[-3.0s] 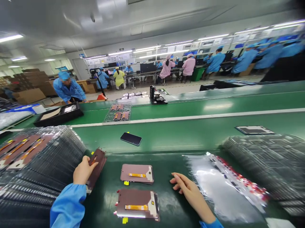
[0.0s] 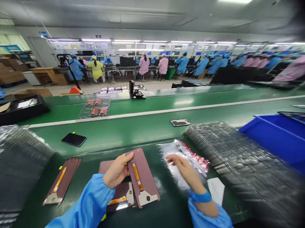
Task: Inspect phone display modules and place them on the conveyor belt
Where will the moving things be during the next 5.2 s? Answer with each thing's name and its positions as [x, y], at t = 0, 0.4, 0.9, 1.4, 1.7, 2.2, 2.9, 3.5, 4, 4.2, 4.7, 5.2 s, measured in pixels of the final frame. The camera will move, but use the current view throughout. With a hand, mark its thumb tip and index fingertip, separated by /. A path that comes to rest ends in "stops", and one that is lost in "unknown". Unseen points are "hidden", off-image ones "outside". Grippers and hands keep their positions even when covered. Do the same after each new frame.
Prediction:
copper-backed display module with orange flex cable: [142, 177] [167, 160] [171, 155] [174, 151] [171, 156] [147, 183] [140, 188] [148, 188] [144, 193] [144, 193] [143, 195] [141, 195]
blue-edged phone frame: [180, 123] [180, 123] [171, 119] [157, 128] [140, 140] [132, 197] [131, 195] [139, 199] [135, 192] [136, 193] stops
left hand: [135, 154]/[138, 155] [155, 131]/[156, 136] [167, 122]/[164, 116] unknown
right hand: [173, 156]/[168, 160] [174, 147]/[153, 149] unknown

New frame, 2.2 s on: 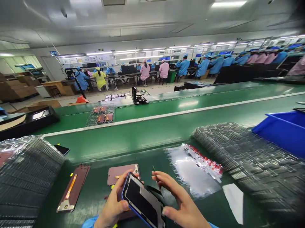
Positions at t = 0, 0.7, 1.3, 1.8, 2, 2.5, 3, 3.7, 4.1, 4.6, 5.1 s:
copper-backed display module with orange flex cable: [159, 189] [152, 195] [160, 195] [156, 200] [156, 200] [155, 202] [154, 202] [153, 205] [152, 206] [149, 202] [144, 189]
blue-edged phone frame: [144, 202] [139, 188] [148, 185] [142, 184] [143, 185] [143, 187] [143, 188] [144, 189] [145, 191] [148, 194] [143, 189]
left hand: [124, 204]/[132, 172] [134, 210]/[139, 173] [133, 198]/[141, 172] [142, 208]/[144, 173] [143, 210]/[144, 173] [144, 210]/[145, 174] [145, 214]/[145, 175] [146, 220]/[144, 177] [145, 224]/[144, 177] [137, 220]/[141, 174] [129, 170]/[139, 170]
right hand: [167, 212]/[158, 177] [157, 217]/[151, 183] [167, 204]/[154, 179] [152, 224]/[149, 187] [152, 224]/[149, 187] [151, 227]/[148, 189] outside/[148, 190] outside/[148, 193] outside/[148, 194] outside/[145, 191] [151, 199]/[148, 176]

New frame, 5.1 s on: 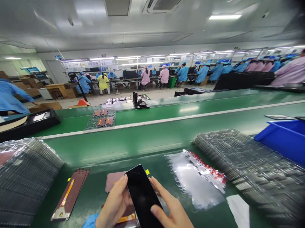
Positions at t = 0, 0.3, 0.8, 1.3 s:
copper-backed display module with orange flex cable: [144, 198] [140, 196] [145, 173] [143, 171]
blue-edged phone frame: [144, 199] [140, 196] [145, 175] [143, 173]
left hand: [129, 176]/[139, 177] [122, 168]/[135, 169] [140, 200]/[137, 213] [137, 193]/[133, 208]
right hand: [151, 210]/[148, 183] [155, 207]/[146, 212] [156, 189]/[149, 186] [157, 192]/[146, 183]

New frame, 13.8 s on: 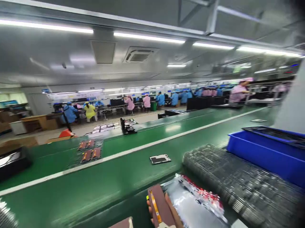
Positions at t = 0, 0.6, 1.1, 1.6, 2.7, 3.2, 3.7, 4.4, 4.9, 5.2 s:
copper-backed display module with orange flex cable: [160, 208] [165, 203] [169, 198] [171, 215] outside outside outside outside outside outside
blue-edged phone frame: [160, 159] [160, 159] [139, 160] outside outside outside outside outside stops

